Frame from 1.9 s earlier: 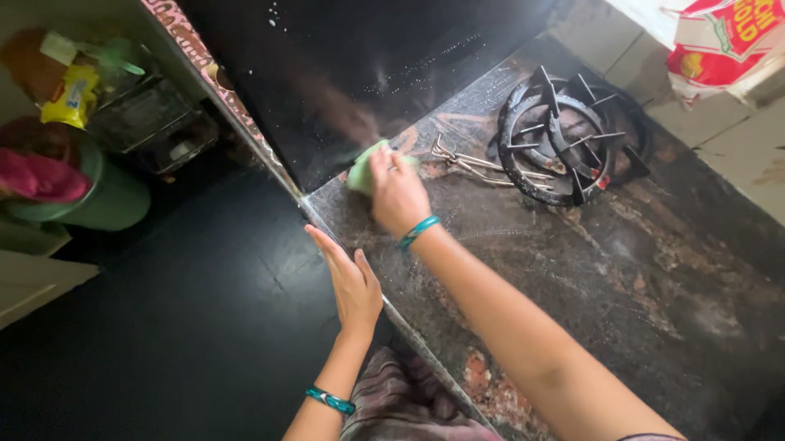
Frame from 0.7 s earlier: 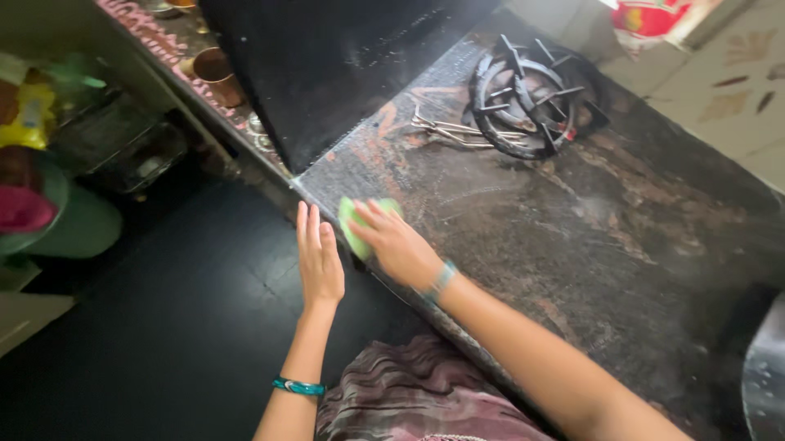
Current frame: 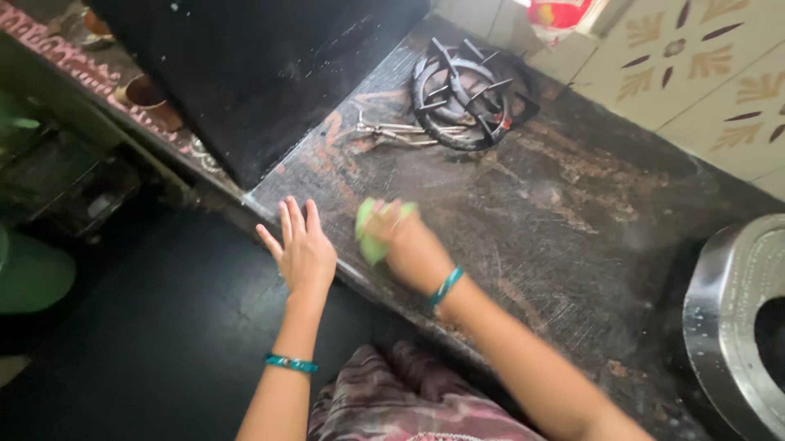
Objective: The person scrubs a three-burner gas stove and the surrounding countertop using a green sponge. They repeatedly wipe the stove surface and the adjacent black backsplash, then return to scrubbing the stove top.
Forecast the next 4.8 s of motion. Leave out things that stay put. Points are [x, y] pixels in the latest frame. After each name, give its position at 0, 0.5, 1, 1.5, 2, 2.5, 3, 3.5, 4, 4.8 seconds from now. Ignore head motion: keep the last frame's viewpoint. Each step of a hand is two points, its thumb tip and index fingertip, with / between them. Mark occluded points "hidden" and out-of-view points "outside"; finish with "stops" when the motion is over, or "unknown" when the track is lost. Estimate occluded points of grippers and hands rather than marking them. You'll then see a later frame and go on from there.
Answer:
green sponge: [380, 228] [489, 211] [554, 235] [572, 243] [543, 201] [517, 185] [527, 289] [514, 313] [545, 329] outside
left hand: [316, 232]/[305, 203] [400, 232]/[396, 199] [408, 223]/[419, 194] [439, 215]/[453, 187] [472, 207]/[494, 179] [474, 208]/[498, 173] [488, 226]/[516, 204] [483, 241]/[511, 219] [477, 250]/[505, 224] [619, 393]/[638, 351]
right hand: [396, 249]/[371, 227] [480, 232]/[476, 209] [529, 239]/[538, 219] [561, 262]/[558, 243] [546, 224]/[540, 205] [524, 206]/[519, 185] [539, 317]/[530, 283] [526, 339]/[517, 307] [549, 354]/[550, 323] outside

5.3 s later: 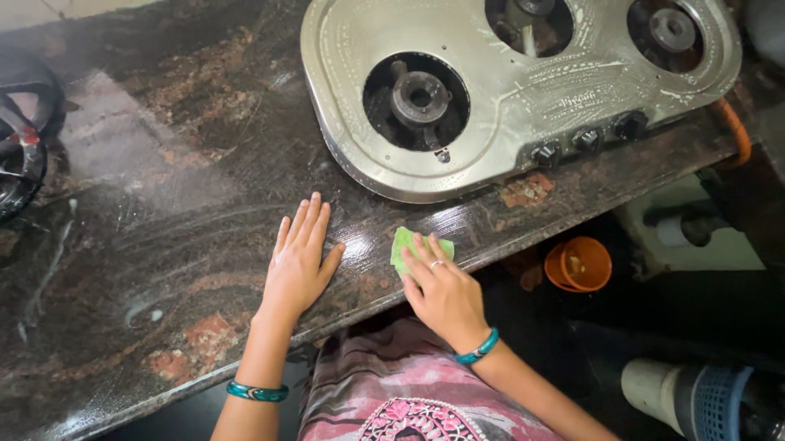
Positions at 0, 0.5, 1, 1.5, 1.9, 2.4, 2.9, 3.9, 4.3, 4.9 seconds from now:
green sponge: [417, 252] [422, 271] [339, 299] [38, 399] outside outside [94, 237] [164, 118] [125, 230] [108, 165]
left hand: [342, 247]/[323, 203] [309, 263]/[290, 223] [132, 343]/[124, 316] outside outside outside [56, 272]/outside [91, 241]/[17, 218] [82, 240]/[13, 217] [78, 214]/[51, 212]
right hand: [417, 265]/[419, 244] [421, 287]/[417, 274] [342, 327]/[325, 308] [78, 416]/[36, 406] outside [15, 371]/outside [108, 248]/[85, 226] [164, 136]/[152, 111] [156, 229]/[117, 219] [107, 139]/[68, 121]

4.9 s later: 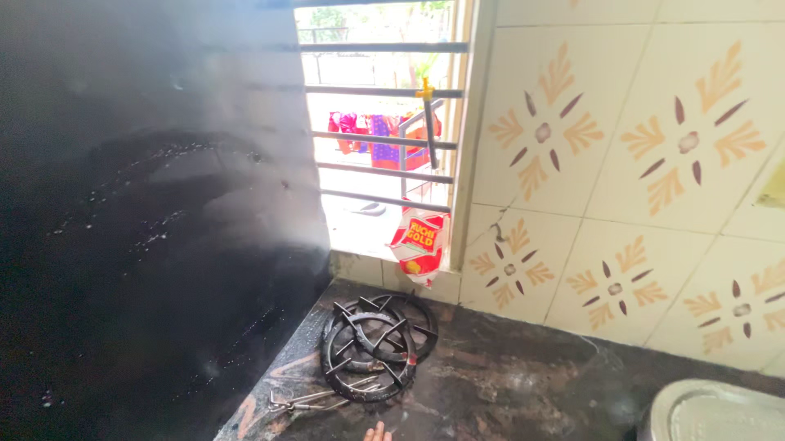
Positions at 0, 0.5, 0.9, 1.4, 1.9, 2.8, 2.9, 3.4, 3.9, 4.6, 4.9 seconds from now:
green sponge: [445, 401] [454, 362] [552, 337] outside outside outside outside outside outside outside outside
left hand: [398, 419]/[392, 409] [395, 424]/[384, 387] [381, 431]/[369, 391] [385, 428]/[370, 388] outside outside outside outside outside outside outside
right hand: [459, 387]/[445, 363] [459, 388]/[443, 364] [525, 355]/[526, 339] outside outside outside outside outside outside outside outside

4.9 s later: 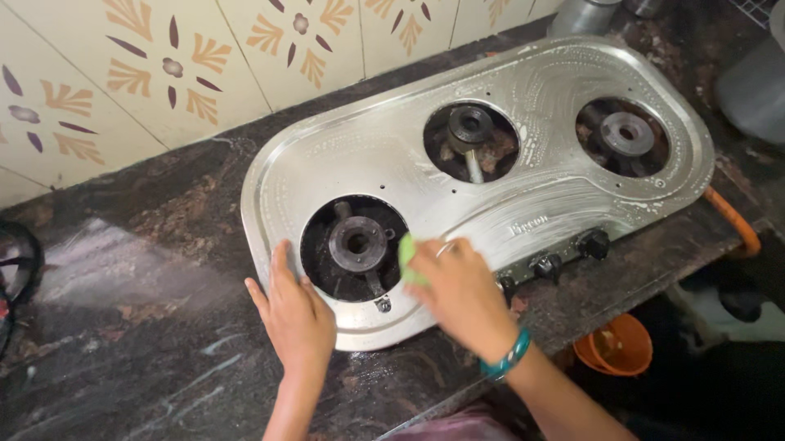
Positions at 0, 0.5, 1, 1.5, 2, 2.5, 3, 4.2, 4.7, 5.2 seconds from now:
green sponge: [412, 261] [371, 332] [395, 279] [321, 167] [317, 144] [281, 139] [338, 350] [399, 115] [504, 91] [605, 43]
left hand: [306, 285]/[284, 247] [288, 285]/[282, 239] [280, 285]/[280, 239] [271, 278]/[261, 246] [267, 274]/[245, 247] [260, 279]/[227, 258] [284, 298]/[253, 273] [480, 280]/[439, 224] [509, 259]/[485, 197] [551, 252]/[528, 178]
right hand: [415, 284]/[422, 262] [380, 346]/[372, 325] [392, 295]/[377, 262] [334, 190]/[307, 174] [319, 160]/[296, 147] [278, 157]/[257, 142] [356, 369]/[323, 365] [416, 127]/[390, 126] [541, 94]/[511, 83] [589, 63]/[581, 59]

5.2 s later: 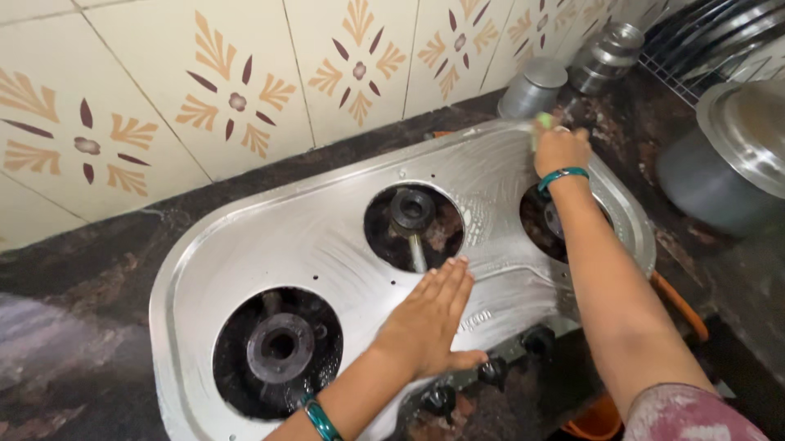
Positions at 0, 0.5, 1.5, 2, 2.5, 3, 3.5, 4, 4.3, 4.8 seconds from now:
green sponge: [545, 129] [573, 144] [435, 298] [421, 327] [480, 286] [481, 209] [458, 302] [584, 302] [602, 230] [417, 169]
left hand: [485, 360]/[464, 274] [493, 355]/[474, 267] [430, 391]/[414, 318] [397, 400]/[378, 328] [434, 363]/[424, 304] [439, 369]/[421, 302] [421, 394]/[405, 317] [428, 388]/[414, 314] [434, 384]/[416, 311] [444, 376]/[424, 306]
right hand: [531, 146]/[524, 141] [581, 158]/[556, 141] [446, 317]/[432, 290] [430, 343]/[411, 315] [465, 305]/[454, 276] [474, 219]/[468, 194] [447, 318]/[450, 290] [575, 284]/[592, 277] [595, 214]/[605, 204] [422, 174]/[425, 157]

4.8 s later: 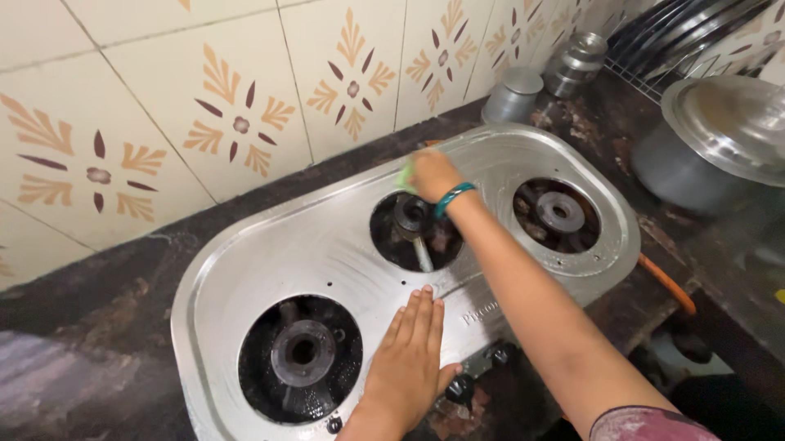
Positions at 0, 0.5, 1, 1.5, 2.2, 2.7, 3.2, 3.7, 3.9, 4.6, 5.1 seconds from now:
green sponge: [411, 174] [488, 173] [381, 352] [336, 225] [239, 244] outside [378, 386] [345, 298] [304, 263] [281, 230] [196, 300]
left hand: [459, 366]/[433, 301] [400, 408]/[388, 342] outside/[368, 423] [227, 431]/[168, 401] [177, 392]/[155, 363] [172, 395]/[174, 362] [202, 380]/[157, 354] [203, 376]/[184, 343] [204, 373]/[185, 341] [201, 370]/[145, 346] [201, 368]/[152, 342]
right hand: [416, 178]/[417, 162] [494, 179]/[479, 167] [383, 370]/[373, 333] [317, 238]/[301, 210] [224, 273]/[213, 226] outside [380, 386]/[373, 327] [350, 337]/[326, 317] [321, 274]/[297, 251] [271, 268]/[255, 239] [219, 289]/[183, 281]

